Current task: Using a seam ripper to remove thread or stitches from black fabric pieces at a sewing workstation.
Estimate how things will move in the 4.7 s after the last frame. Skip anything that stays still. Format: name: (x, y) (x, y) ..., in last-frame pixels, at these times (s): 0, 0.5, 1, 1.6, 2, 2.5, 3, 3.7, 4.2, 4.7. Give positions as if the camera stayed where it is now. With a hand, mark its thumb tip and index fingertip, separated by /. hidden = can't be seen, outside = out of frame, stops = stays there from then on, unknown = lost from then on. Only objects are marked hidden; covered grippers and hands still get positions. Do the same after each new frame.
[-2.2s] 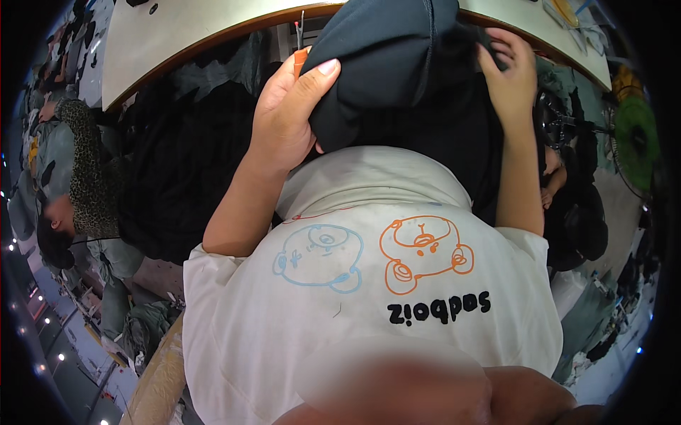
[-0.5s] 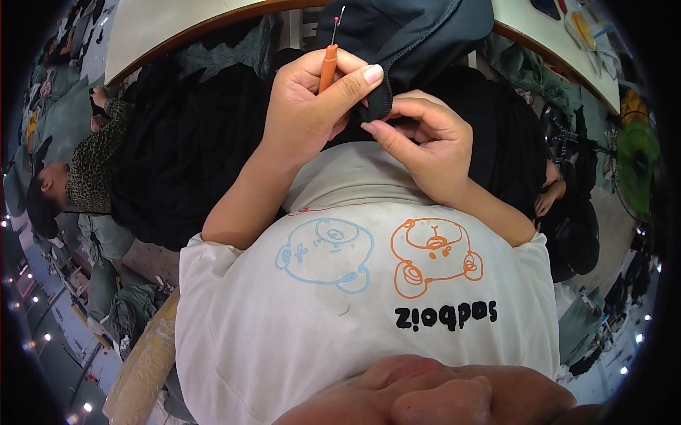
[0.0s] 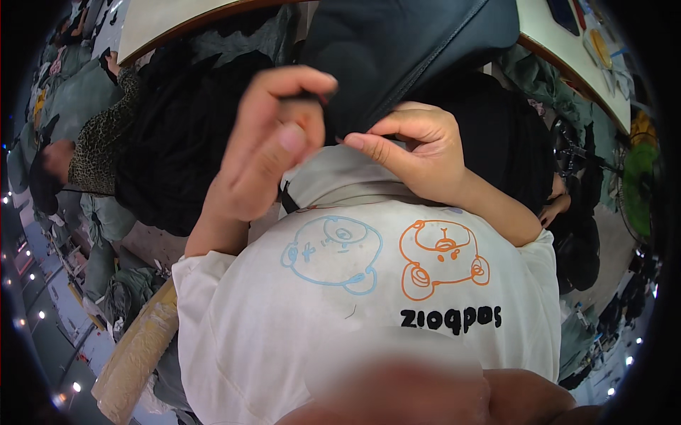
orange-handled seam ripper: (298, 110) (328, 149) (350, 132) (377, 113) (405, 83) (425, 54) (450, 28) (467, 2) outside (437, 27)
black fabric piece with stitched seams: (399, 53) (400, 50) (400, 50) (409, 40) (427, 34) (446, 29) (457, 31) (446, 39) (437, 39) (423, 38)
left hand: (304, 125)/(331, 80) (326, 156)/(349, 106) (339, 133)/(357, 92) (369, 117)/(393, 77) (395, 81)/(423, 53) (416, 51)/(439, 30) (444, 27)/(456, 12) outside outside (434, 34)/(430, 31)
right hand: (357, 149)/(359, 145) (359, 138)/(362, 130) (364, 138)/(363, 124) (375, 147)/(372, 139) (377, 150)/(375, 145) (376, 152)/(368, 141) (374, 152)/(368, 142) (390, 118)/(391, 119) (398, 129)/(398, 127) (388, 158)/(392, 152)

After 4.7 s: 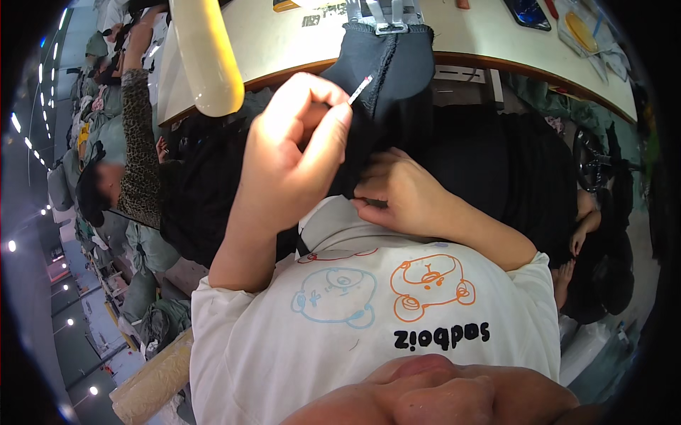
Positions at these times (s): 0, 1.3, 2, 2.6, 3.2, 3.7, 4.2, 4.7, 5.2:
orange-handled seam ripper: (349, 102) (288, 150) (308, 21) (318, 80) (330, 148) (338, 164) (336, 169) (341, 172) (290, 176)
black fabric piece with stitched seams: (383, 96) (360, 172) (390, 96) (371, 89) (368, 97) (363, 108) (370, 105) (369, 112) (340, 129)
left hand: (345, 110)/(345, 106) (331, 155)/(327, 158) (355, 26)/(351, 25) (338, 13)/(337, 12) (369, 154)/(352, 124) (366, 160)/(364, 170) (367, 163)/(361, 145) (360, 183)/(348, 186) (316, 197)/(296, 199)
right hand: (363, 209)/(368, 202) (395, 162)/(402, 154) (452, 66)/(457, 75) (430, 81)/(444, 90) (391, 163)/(401, 154) (383, 171)/(389, 154) (413, 161)/(413, 156) (415, 155)/(409, 142) (396, 179)/(406, 168)

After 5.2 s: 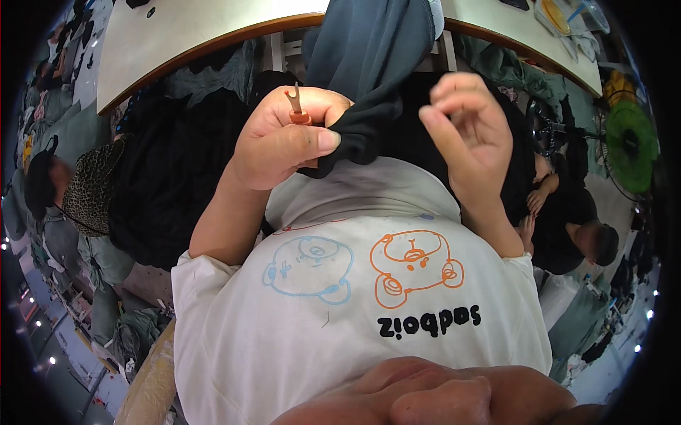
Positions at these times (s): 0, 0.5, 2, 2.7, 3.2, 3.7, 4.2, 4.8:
orange-handled seam ripper: (300, 118) (298, 120) (277, 171) (285, 152) (290, 145) (289, 146) (271, 92) (301, 131)
black fabric piece with stitched seams: (367, 64) (361, 56) (331, 72) (330, 70) (330, 69) (327, 68) (338, 70) (326, 64)
left hand: (337, 140)/(305, 148) (326, 138)/(300, 146) (275, 180)/(273, 170) (289, 157)/(282, 151) (289, 152)/(283, 147) (292, 154)/(282, 149) (266, 110)/(264, 92) (289, 151)/(298, 114)
right hand: (417, 121)/(430, 109) (367, 125)/(373, 116) (306, 159)/(308, 158) (303, 156)/(308, 151) (305, 156)/(309, 150) (302, 156)/(305, 151) (305, 157)/(313, 151) (326, 109)/(326, 100)

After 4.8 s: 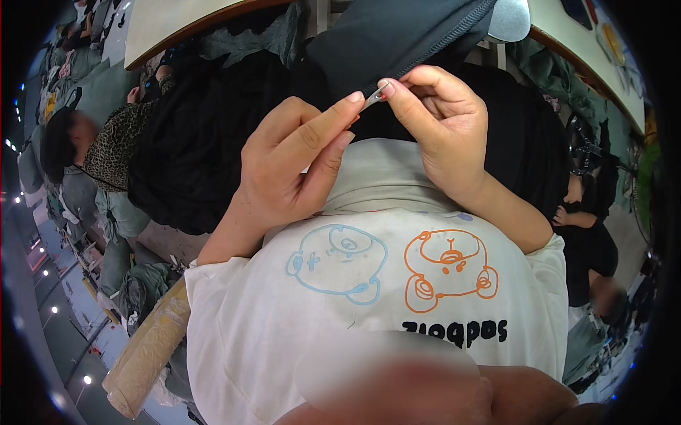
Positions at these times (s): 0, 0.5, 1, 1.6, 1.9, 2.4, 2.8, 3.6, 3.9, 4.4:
orange-handled seam ripper: (355, 115) (362, 115) (387, 99) (436, 54) (450, 37) (477, 10) outside (470, 8) (457, 116) (327, 13)
black fabric piece with stitched seams: (392, 45) (389, 46) (394, 39) (423, 12) (419, 4) outside outside (450, 53) (474, 56) (403, 88)
left hand: (338, 133)/(356, 96) (341, 139)/(359, 104) (369, 115)/(391, 82) (411, 69)/(440, 33) (424, 54)/(453, 21) (450, 31)/(481, 5) (470, 14)/outside (474, 14)/outside (481, 113)/(503, 82) (390, 28)/(391, 18)
right hand: (385, 94)/(387, 84) (381, 114)/(382, 101) (381, 116)/(385, 107) (384, 117)/(396, 105) (386, 117)/(394, 98) (393, 120)/(396, 93) (395, 117)/(398, 94) (472, 95)/(472, 83) (478, 129)/(481, 118) (413, 136)/(420, 129)

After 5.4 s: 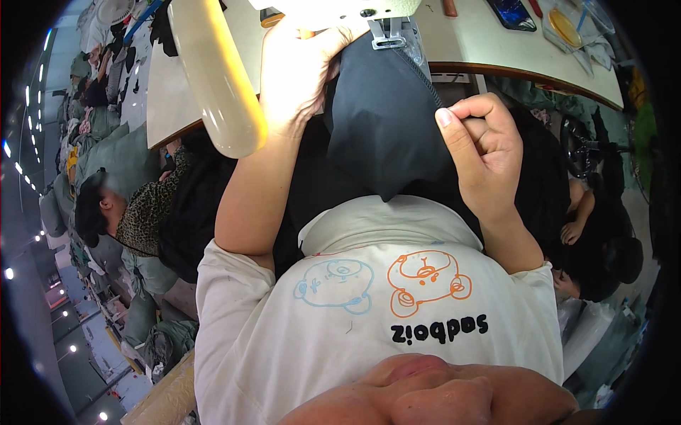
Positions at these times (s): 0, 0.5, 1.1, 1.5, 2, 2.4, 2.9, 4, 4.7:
orange-handled seam ripper: (270, 123) (274, 109) (335, 133) (282, 107) (285, 149) (299, 150) (296, 164) (303, 216) (308, 210)
black fabric piece with stitched seams: (383, 119) (372, 120) (380, 122) (330, 123) (349, 119) (355, 116) (349, 125) (353, 130) (354, 129)
left hand: (352, 25)/(344, 19) (327, 95)/(313, 81) (360, 138)/(363, 134) (297, 113)/(310, 106) (304, 156)/(301, 151) (313, 152)/(312, 151) (304, 164)/(306, 161) (303, 223)/(300, 214) (309, 217)/(305, 208)
right hand: (442, 117)/(452, 122) (381, 191)/(381, 171) (395, 179)/(401, 165) (342, 164)/(345, 151) (330, 193)/(330, 180) (332, 178)/(340, 170) (321, 191)/(327, 184) (319, 208)/(319, 201) (318, 205)/(318, 200)

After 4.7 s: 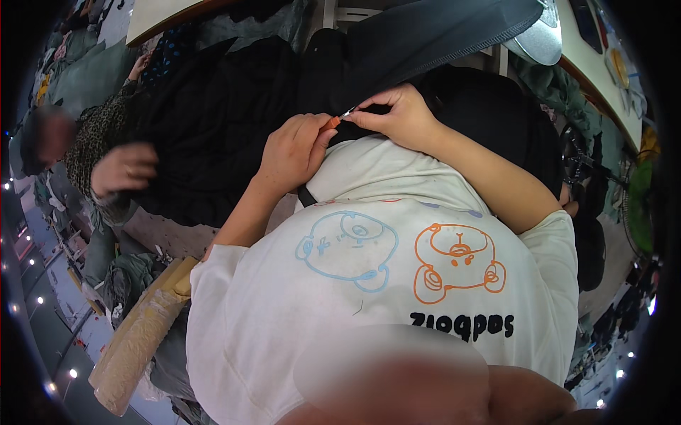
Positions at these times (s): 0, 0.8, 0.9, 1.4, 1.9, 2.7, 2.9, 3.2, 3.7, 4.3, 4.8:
orange-handled seam ripper: (332, 123) (328, 125) (329, 123) (332, 120) (327, 122) (353, 114) (359, 101) (378, 93) (427, 71) (470, 52) (502, 28)
black fabric piece with stitched seams: (420, 45) (416, 42) (417, 42) (415, 43) (411, 41) (419, 37) (420, 29) (418, 26) (424, 17) (427, 1) outside
left hand: (332, 132)/(328, 120) (329, 135)/(325, 122) (330, 134)/(325, 120) (333, 129)/(329, 116) (327, 130)/(323, 118) (348, 122)/(349, 109) (355, 113)/(355, 98) (374, 105)/(374, 88) (422, 87)/(422, 67) (464, 73)/(462, 57) (503, 39)/(502, 28)
right hand: (350, 119)/(348, 113) (345, 123)/(344, 117) (346, 124)/(345, 116) (350, 124)/(346, 116) (347, 127)/(345, 118) (347, 137)/(346, 131) (346, 138)/(348, 125) (339, 136)/(337, 122) (331, 127)/(321, 116) (320, 124)/(304, 112) (333, 136)/(325, 125)

